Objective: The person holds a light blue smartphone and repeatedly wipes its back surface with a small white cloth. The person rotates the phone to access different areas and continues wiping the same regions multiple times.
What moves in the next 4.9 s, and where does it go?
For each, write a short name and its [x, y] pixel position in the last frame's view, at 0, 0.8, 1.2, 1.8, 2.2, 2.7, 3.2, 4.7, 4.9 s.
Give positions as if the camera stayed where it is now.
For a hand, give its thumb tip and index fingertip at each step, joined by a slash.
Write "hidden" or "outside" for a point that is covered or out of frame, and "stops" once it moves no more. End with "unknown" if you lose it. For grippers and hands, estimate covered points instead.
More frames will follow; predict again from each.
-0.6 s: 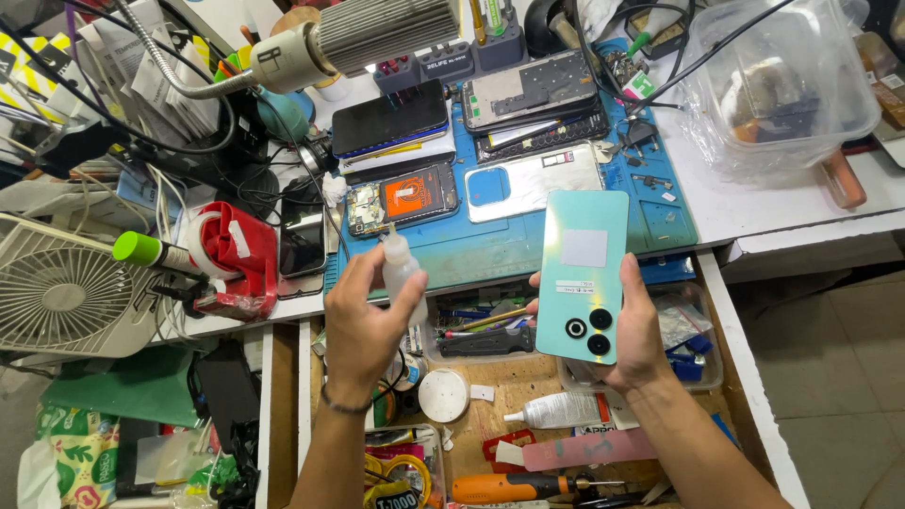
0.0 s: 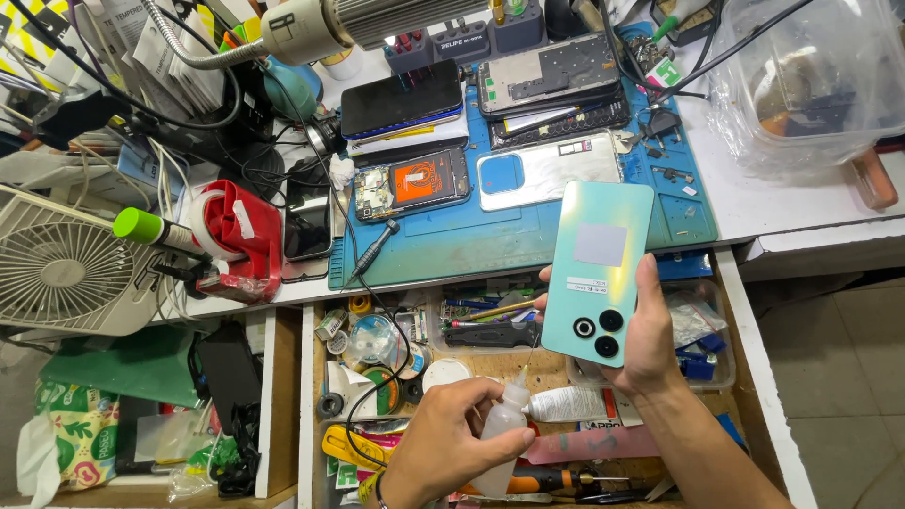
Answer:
light blue smartphone: [597, 273] [600, 271] [626, 257] [622, 263] [609, 275] [596, 285] [580, 290] [604, 287] [602, 288]
small translucent squeeze bottle: [502, 436] [502, 437] [397, 320] [418, 233] stops
black-handled pry tool: [492, 335] [493, 331] [507, 313] [505, 338] [494, 380] [488, 370] [481, 368] [491, 375] [481, 377]
left hand: [528, 433]/[511, 416] [529, 429]/[516, 418] [408, 339]/[381, 293] [428, 244]/[388, 207] [539, 406]/[523, 332] [530, 357]/[544, 351] [519, 357]/[533, 355] [511, 352]/[521, 335] [509, 359]/[521, 342]
right hand: [647, 255]/[564, 245] [652, 255]/[568, 242] [677, 245]/[600, 221] [675, 246]/[584, 242] [661, 257]/[566, 250] [644, 262]/[559, 262] [626, 264]/[543, 266] [662, 287]/[559, 272] [656, 282]/[564, 268]

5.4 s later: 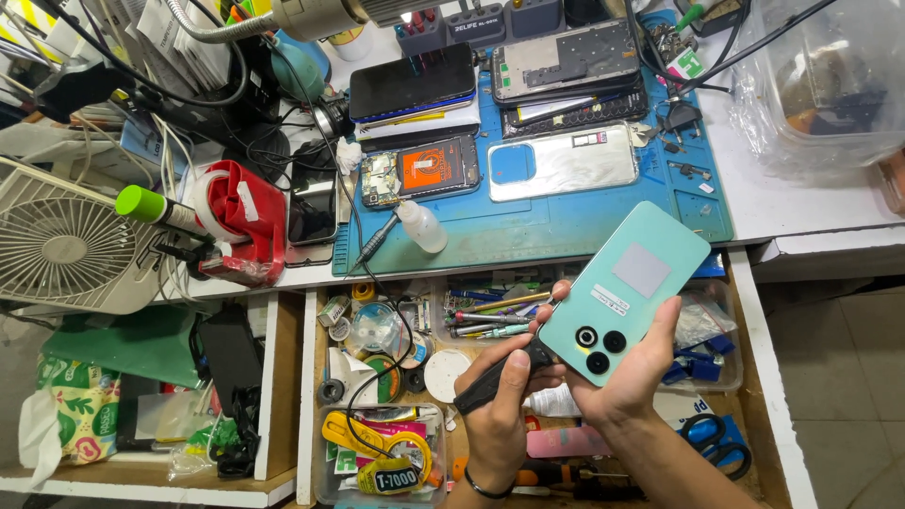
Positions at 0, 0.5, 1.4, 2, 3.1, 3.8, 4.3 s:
light blue smartphone: [624, 293] [623, 289] [616, 281] [616, 290] [628, 281] [640, 284] [642, 290]
black-handled pry tool: [499, 378] [499, 386] [563, 454] [497, 421] [564, 463] [509, 376] [511, 372]
left hand: [520, 355]/[532, 339] [525, 365]/[536, 345] [594, 418]/[590, 387] [534, 393]/[540, 366] [608, 426]/[609, 391] [536, 348]/[550, 336] [533, 347]/[544, 334]
right hand: [680, 293]/[571, 285] [679, 289]/[589, 257] [635, 278]/[595, 246] [661, 280]/[575, 254] [651, 273]/[602, 246] [698, 284]/[609, 240] [694, 297]/[610, 251]

